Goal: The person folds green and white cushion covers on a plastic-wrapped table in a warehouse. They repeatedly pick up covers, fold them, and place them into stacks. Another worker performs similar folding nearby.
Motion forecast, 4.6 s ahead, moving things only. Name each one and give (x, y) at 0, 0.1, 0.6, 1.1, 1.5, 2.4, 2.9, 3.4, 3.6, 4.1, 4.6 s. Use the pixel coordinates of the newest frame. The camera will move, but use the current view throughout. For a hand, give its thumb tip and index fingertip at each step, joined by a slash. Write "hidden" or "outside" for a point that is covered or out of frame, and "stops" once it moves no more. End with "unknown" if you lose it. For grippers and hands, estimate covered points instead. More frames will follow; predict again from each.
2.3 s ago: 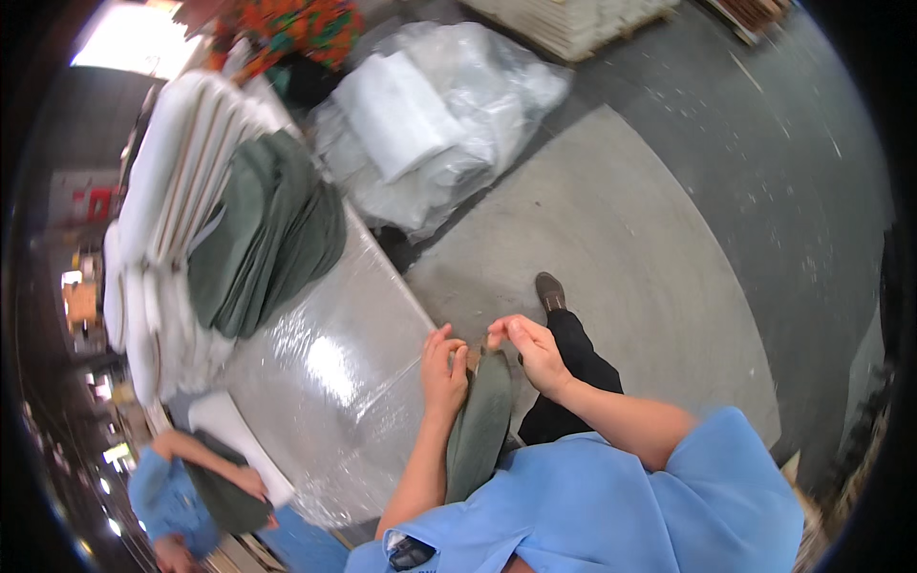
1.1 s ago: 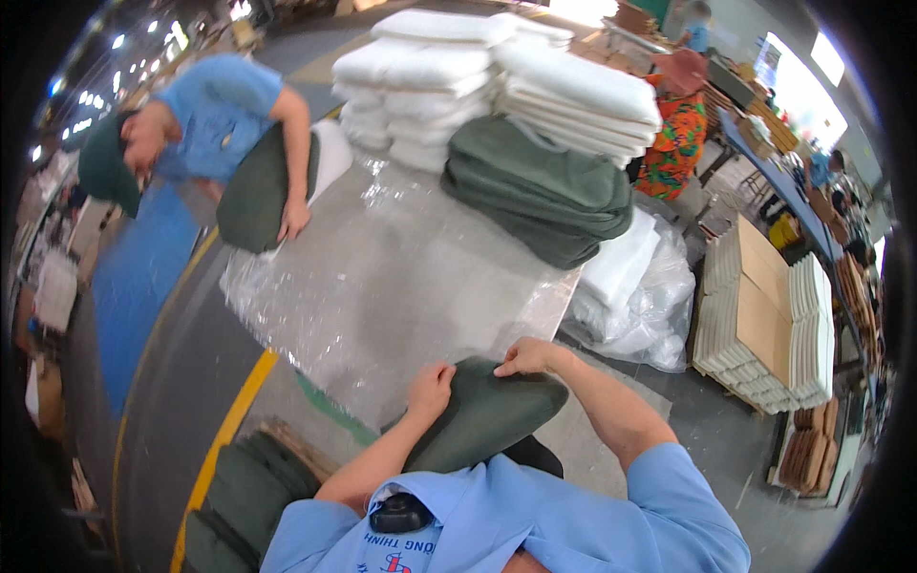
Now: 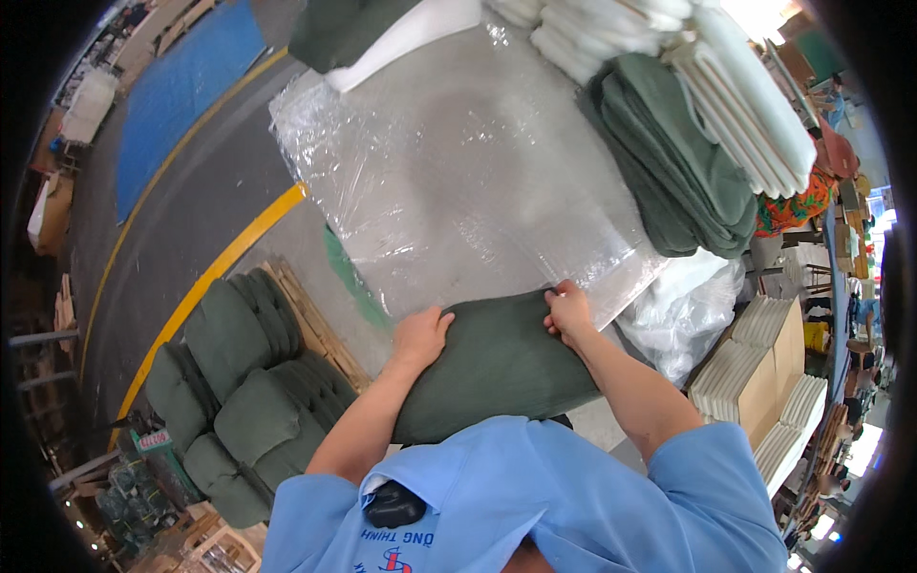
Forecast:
green cushion cover with white padded insert: (494, 365) (499, 364) (493, 368) (476, 373) (485, 343) (524, 369) (512, 372) (509, 367) (510, 368) (505, 362) (505, 371)
left hand: (451, 316)/(435, 321) (444, 322)/(427, 326) (424, 326)/(410, 331) (373, 391)/(383, 388) (361, 316)/(376, 308) (482, 319)/(470, 318) (481, 318)/(473, 314) (453, 326)/(439, 338) (450, 324)/(436, 336) (394, 325)/(387, 322) (407, 405)/(393, 400)
right hand: (545, 292)/(549, 289) (544, 292)/(545, 290) (534, 293)/(535, 293) (540, 412)/(513, 376) (521, 335)/(514, 294) (554, 427)/(541, 413) (549, 291)/(540, 281) (531, 276)/(533, 276) (530, 276)/(535, 278) (568, 260)/(568, 248) (583, 317)/(603, 317)

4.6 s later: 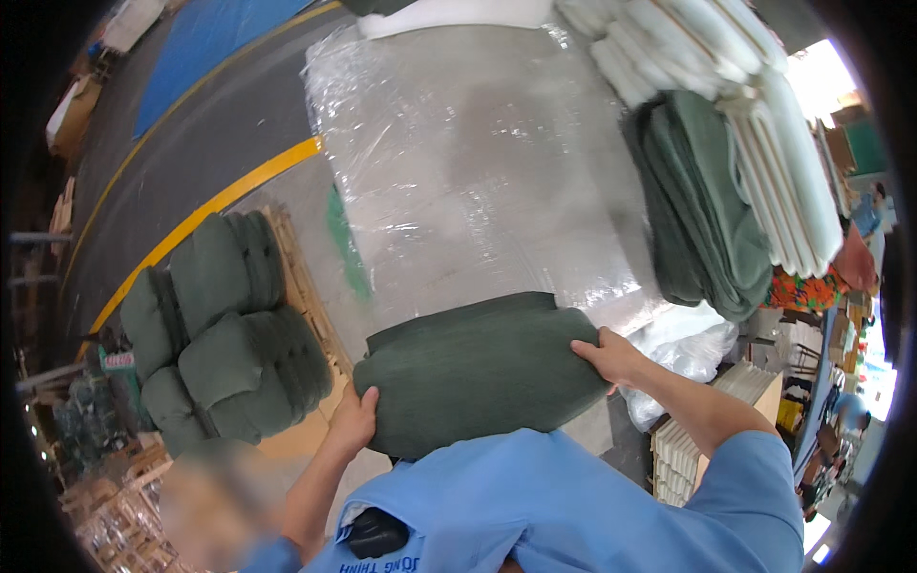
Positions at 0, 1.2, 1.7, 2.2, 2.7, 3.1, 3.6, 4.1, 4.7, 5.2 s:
green cushion cover with white padded insert: (480, 375) (486, 382) (497, 329) (480, 281) (495, 277) (503, 282) (501, 296) (540, 291) (530, 272) (527, 239)
left hand: (373, 386)/(359, 377) (365, 357)/(374, 377) (345, 230)/(363, 245) (413, 95)/(467, 106) (407, 110)/(443, 100) (443, 97)/(481, 111) (559, 116)/(559, 141) (515, 259)/(538, 278) (507, 202)/(521, 216) (491, 117)/(514, 151)
right hand: (574, 341)/(593, 346) (569, 309)/(578, 329) (633, 345)/(624, 327) (527, 398)/(528, 364) (471, 148)/(458, 131) (478, 146)/(471, 147) (496, 181)/(495, 176) (573, 195)/(567, 194) (556, 160)/(545, 168) (539, 161)/(528, 171)

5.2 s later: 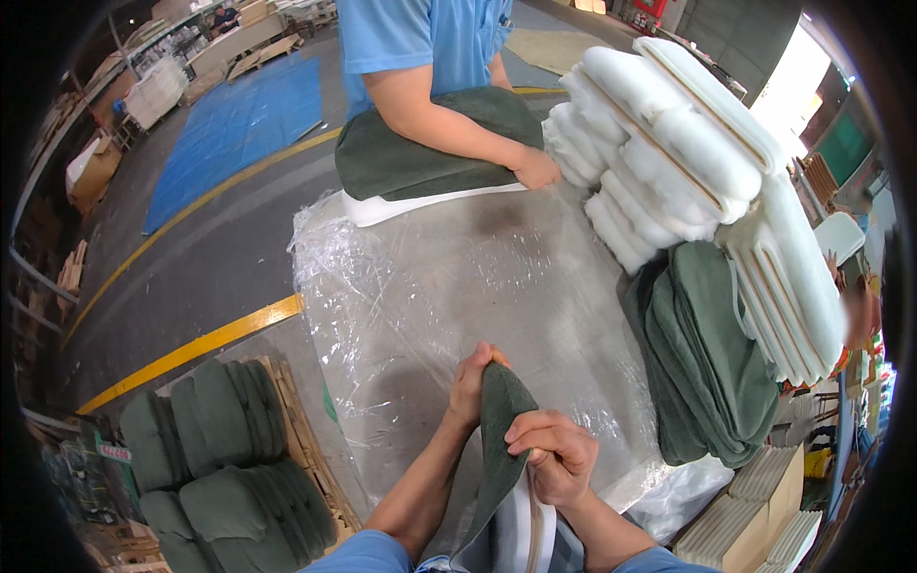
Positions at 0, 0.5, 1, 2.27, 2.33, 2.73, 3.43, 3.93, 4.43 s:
green cushion cover with white padded insert: (516, 494) (506, 511) (520, 508) (492, 502) (497, 510) (484, 498) (492, 527) (503, 542) (553, 531)
left hand: (480, 342)/(505, 373) (525, 373)/(517, 391) (493, 424)/(518, 428) (471, 352)/(491, 370) (465, 357)/(482, 371) (343, 392)/(355, 391) (317, 517)/(345, 515) outside/(414, 561) outside/(485, 554)
right hand: (525, 447)/(514, 447) (507, 447)/(505, 444) (541, 485)/(535, 479) (545, 459)/(541, 438) (565, 474)/(565, 449) (604, 532)/(580, 520) (626, 498)/(591, 499) (640, 451)/(601, 459) (699, 450)/(669, 435)

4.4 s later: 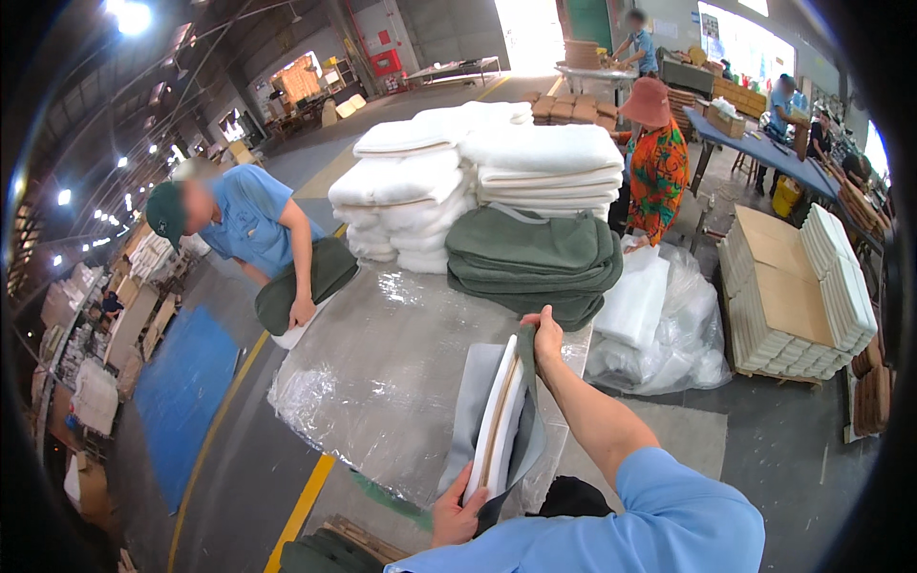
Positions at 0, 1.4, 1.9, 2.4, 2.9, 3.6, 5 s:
green cushion cover with white padded insert: (497, 420) (511, 427) (505, 436) (509, 426) (506, 429) (510, 427) (514, 428)
left hand: (487, 490)/(470, 463) (493, 441)/(490, 434) (498, 357)/(500, 338) (503, 344)/(509, 337) (503, 353)/(509, 333) (511, 348)/(510, 333) (507, 339)/(507, 332)
right hand: (545, 303)/(522, 318) (534, 419)/(525, 431) (527, 420)/(517, 435) (525, 420)/(520, 437) (523, 417)/(520, 421) (527, 329)/(529, 333) (511, 329)/(515, 331)

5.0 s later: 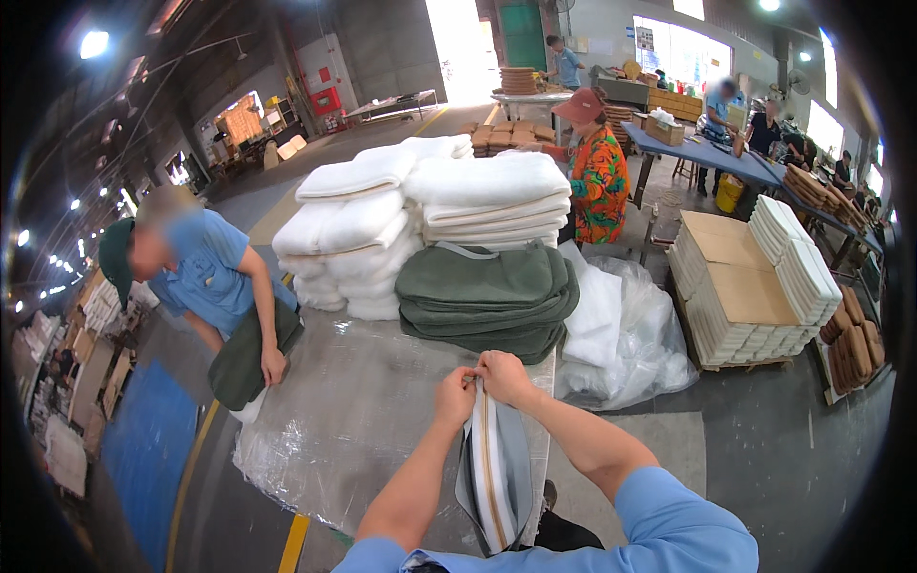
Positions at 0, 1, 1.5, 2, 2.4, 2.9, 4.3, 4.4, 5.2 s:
green cushion cover with white padded insert: (494, 466) (494, 470) (497, 465) (500, 468) (491, 463) (479, 470) (453, 473) (457, 470) (477, 484)
left hand: (474, 378)/(473, 370) (471, 381)/(473, 374) (487, 374)/(495, 363) (479, 373)/(490, 382) (468, 378)/(480, 386) (448, 385)/(460, 394) (470, 552)/(434, 542) (471, 556)/(437, 543) (365, 513)/(379, 509)
right hand: (477, 367)/(482, 369) (488, 388)/(494, 390) (482, 392)/(498, 395) (480, 409)/(494, 411) (489, 346)/(478, 355) (448, 371)/(445, 375) (470, 360)/(471, 371) (480, 360)/(477, 373) (557, 414)/(548, 422)

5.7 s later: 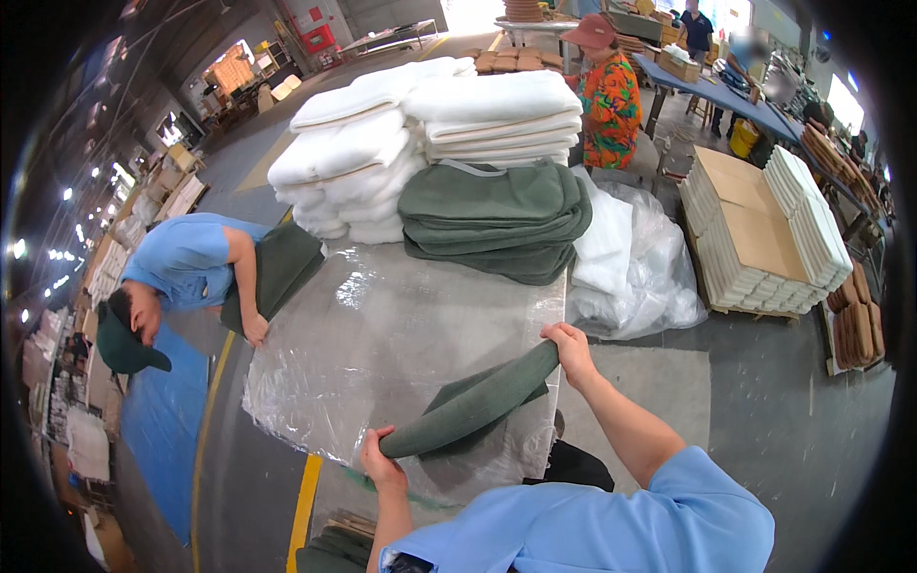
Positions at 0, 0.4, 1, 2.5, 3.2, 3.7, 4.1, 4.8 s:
green cushion cover with white padded insert: (473, 404) (499, 462) (505, 461) (501, 449) (518, 451) (536, 456) (538, 455) (523, 454)
left hand: (367, 429)/(385, 431) (411, 495)/(417, 493) (488, 434)/(481, 425) (475, 486)/(475, 470) (433, 487)/(423, 489) (440, 502)/(429, 515) (439, 499)/(436, 510) (485, 438)/(465, 432)
right hand: (546, 329)/(542, 338) (556, 392)/(555, 391) (503, 425)/(496, 412) (536, 456)/(529, 444) (558, 408)/(573, 389) (557, 406)/(580, 413) (551, 398)/(568, 406) (501, 415)/(492, 398)

